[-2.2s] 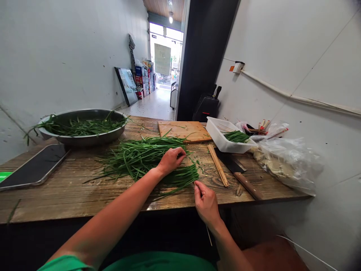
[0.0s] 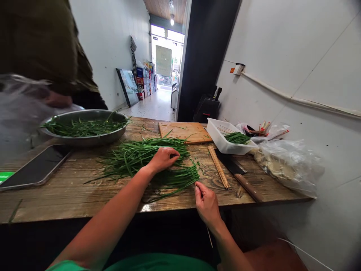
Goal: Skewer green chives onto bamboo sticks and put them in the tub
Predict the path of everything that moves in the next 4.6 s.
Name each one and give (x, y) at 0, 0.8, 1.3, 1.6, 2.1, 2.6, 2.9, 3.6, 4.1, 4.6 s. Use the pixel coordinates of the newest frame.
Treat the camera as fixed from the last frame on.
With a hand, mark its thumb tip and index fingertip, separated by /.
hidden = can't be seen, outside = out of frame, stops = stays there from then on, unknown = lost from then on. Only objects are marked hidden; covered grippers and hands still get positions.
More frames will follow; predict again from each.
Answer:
left hand: (179, 158)/(181, 158) (178, 167)/(178, 166) (177, 164)/(179, 163) (179, 158)/(181, 158) (184, 159)/(187, 160) (185, 160)/(187, 162) (186, 162)/(189, 162) (180, 165)/(176, 166) (169, 158)/(169, 160) (181, 162)/(180, 163)

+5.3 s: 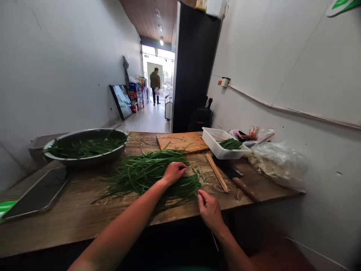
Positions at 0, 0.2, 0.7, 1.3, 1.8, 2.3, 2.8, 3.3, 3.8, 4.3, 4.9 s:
left hand: (186, 170)/(188, 170) (187, 169)/(188, 170) (188, 169)/(189, 171) (187, 169)/(189, 171) (187, 169)/(189, 171) (188, 169)/(190, 170) (188, 170)/(190, 171) (185, 170)/(184, 170) (183, 173)/(183, 175) (180, 173)/(181, 175) (186, 171)/(188, 171)

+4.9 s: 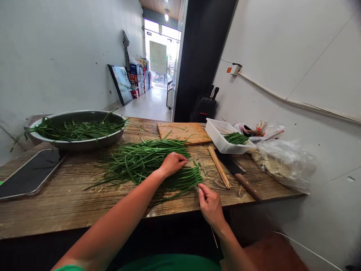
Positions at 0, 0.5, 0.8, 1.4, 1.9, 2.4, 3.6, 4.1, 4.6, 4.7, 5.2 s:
left hand: (187, 162)/(188, 163) (187, 163)/(189, 164) (187, 163)/(189, 165) (188, 165)/(190, 164) (181, 162)/(181, 163) (182, 161)/(183, 164) (188, 162)/(189, 162) (188, 162)/(189, 163) (187, 162)/(189, 163) (184, 160)/(185, 162) (180, 163)/(179, 165)

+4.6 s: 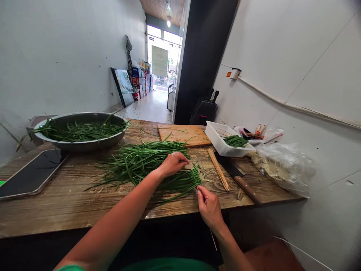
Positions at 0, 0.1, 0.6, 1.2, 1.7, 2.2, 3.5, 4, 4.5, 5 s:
left hand: (187, 164)/(189, 166) (184, 162)/(185, 164) (180, 166)/(179, 168) (185, 163)/(186, 164) (187, 163)/(188, 164) (190, 168)/(191, 170) (183, 164)/(187, 163) (187, 163)/(188, 165) stops

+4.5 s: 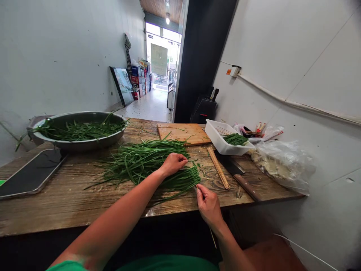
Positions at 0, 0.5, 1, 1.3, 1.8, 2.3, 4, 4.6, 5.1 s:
left hand: (188, 161)/(188, 164) (188, 161)/(188, 164) (189, 168)/(189, 171) (183, 164)/(183, 164) (184, 161)/(185, 161) (185, 163)/(187, 162) (181, 163)/(180, 168) (185, 161)/(189, 159) (187, 161)/(188, 162)

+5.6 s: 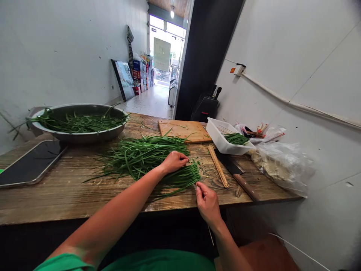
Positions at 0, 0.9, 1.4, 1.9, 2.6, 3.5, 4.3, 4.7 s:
left hand: (188, 161)/(189, 162) (189, 165)/(191, 166) (185, 162)/(184, 163) (188, 159)/(189, 159) (188, 160)/(190, 161) (182, 154)/(184, 155) (181, 160)/(182, 161) (185, 158)/(186, 159)

